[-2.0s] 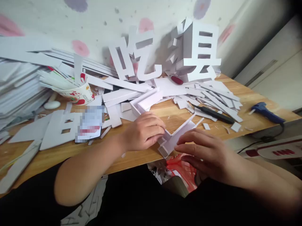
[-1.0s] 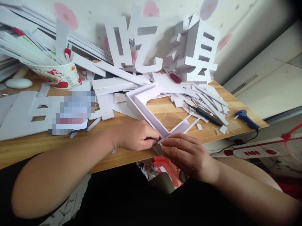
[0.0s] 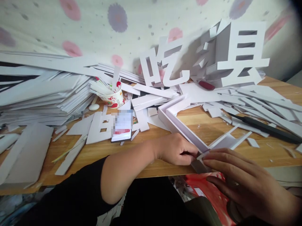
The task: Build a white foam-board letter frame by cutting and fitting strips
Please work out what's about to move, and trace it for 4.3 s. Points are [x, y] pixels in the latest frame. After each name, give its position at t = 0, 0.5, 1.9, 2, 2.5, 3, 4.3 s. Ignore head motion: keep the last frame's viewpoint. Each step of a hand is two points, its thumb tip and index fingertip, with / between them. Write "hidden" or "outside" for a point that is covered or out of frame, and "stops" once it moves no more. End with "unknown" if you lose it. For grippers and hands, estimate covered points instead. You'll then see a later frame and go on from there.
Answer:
left hand: [191, 159]/[188, 163] [191, 155]/[192, 160] [191, 153]/[193, 161] [191, 155]/[193, 162] [189, 154]/[188, 163] [184, 155]/[186, 162] [193, 153]/[184, 160]
right hand: [211, 177]/[202, 165] [206, 169]/[205, 165] [208, 170]/[208, 169] [209, 175]/[208, 169] [209, 167]/[210, 171] [208, 166]/[207, 172] [201, 175]/[206, 167]

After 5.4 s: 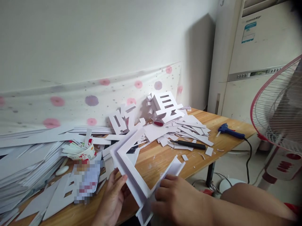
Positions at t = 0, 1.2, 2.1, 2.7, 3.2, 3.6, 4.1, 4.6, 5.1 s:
U-shaped white foam-board letter frame: [131, 176] [142, 158] [143, 156] [140, 151] stops
small white foam-board rectangle: hidden hidden hidden hidden hidden [113, 149] [127, 156] [174, 165] [174, 160]
left hand: [128, 174]/[123, 167] [143, 152]/[148, 148] unknown
right hand: [156, 222]/[160, 211] [167, 155]/[168, 157] [166, 150]/[172, 155] [155, 140]/[157, 140] [121, 159]/[118, 158] [116, 149]/[118, 147] [131, 155]/[131, 153] [177, 150]/[176, 150] [180, 159]/[178, 158]

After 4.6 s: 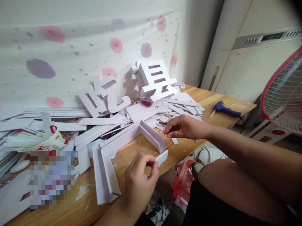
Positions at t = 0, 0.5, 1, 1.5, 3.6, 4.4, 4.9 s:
small white foam-board rectangle: [161, 158] [162, 147] [163, 146] [165, 147] [166, 131] [163, 148] [163, 150]
left hand: [151, 161]/[154, 164] [156, 152]/[155, 152] [156, 151]/[154, 152] [160, 153]/[158, 152] [136, 159]/[132, 149] [161, 152]/[158, 157] [162, 151]/[161, 153]
right hand: [166, 139]/[165, 137] [169, 146]/[167, 144] [168, 146]/[170, 143] [169, 143]/[169, 143] [166, 130]/[165, 126] [174, 147]/[170, 146] [168, 149]/[168, 147]

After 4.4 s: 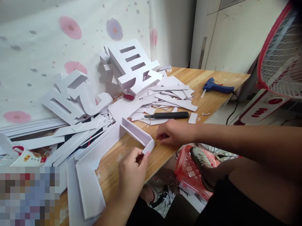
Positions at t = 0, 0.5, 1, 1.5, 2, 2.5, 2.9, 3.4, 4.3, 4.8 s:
black utility knife: [170, 116] [170, 116] [170, 116] [170, 116] [170, 116] [170, 116] [170, 116] [161, 111] [161, 160] [159, 160]
left hand: [147, 152]/[144, 159] [146, 153]/[146, 154] [145, 150]/[144, 152] [145, 148]/[144, 150] [144, 147]/[143, 151] [144, 147]/[143, 152] [144, 147]/[143, 155] [143, 147]/[144, 152] stops
right hand: [162, 143]/[158, 142] [154, 148]/[153, 146] [155, 142]/[154, 140] [154, 142]/[156, 142] [153, 142]/[155, 142] [153, 141]/[154, 141] [154, 135]/[157, 136] [162, 115]/[159, 109] [167, 164]/[152, 145] [164, 164]/[149, 145]

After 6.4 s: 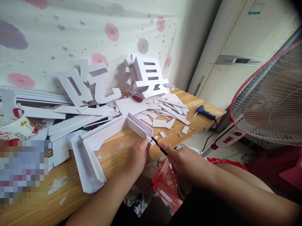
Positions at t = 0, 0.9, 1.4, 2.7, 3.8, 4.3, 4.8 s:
small white foam-board rectangle: [152, 141] [152, 141] [153, 141] [149, 145] stops
black utility knife: [163, 150] [162, 149] [175, 142] [156, 153] [150, 148] stops
left hand: [149, 144]/[150, 148] [150, 143]/[149, 148] [149, 143]/[149, 149] [144, 150]/[144, 157] [145, 149]/[145, 152] [145, 149]/[148, 142] [143, 149]/[143, 145]
right hand: [171, 157]/[159, 142] [173, 158]/[159, 142] [176, 144]/[169, 128] [168, 163]/[152, 145] [168, 165]/[151, 146] stops

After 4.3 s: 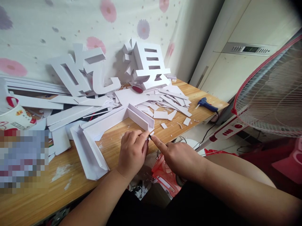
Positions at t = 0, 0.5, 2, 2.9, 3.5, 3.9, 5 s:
small white foam-board rectangle: [150, 136] [149, 137] [149, 135] [150, 137] [153, 153] [150, 158] [105, 124]
black utility knife: [152, 139] [152, 138] [159, 143] [160, 145] [169, 154] [168, 144] [162, 111]
left hand: [146, 139]/[149, 132] [144, 139]/[144, 135] [143, 141]/[146, 145] [144, 141]/[147, 145] [153, 158]/[158, 171] [154, 168]/[160, 186] [106, 126]/[115, 142]
right hand: [170, 155]/[153, 137] [170, 157]/[153, 138] [163, 150]/[163, 145] [162, 152]/[163, 147] [164, 156]/[160, 147] [152, 147]/[154, 147] [146, 104]/[145, 111]

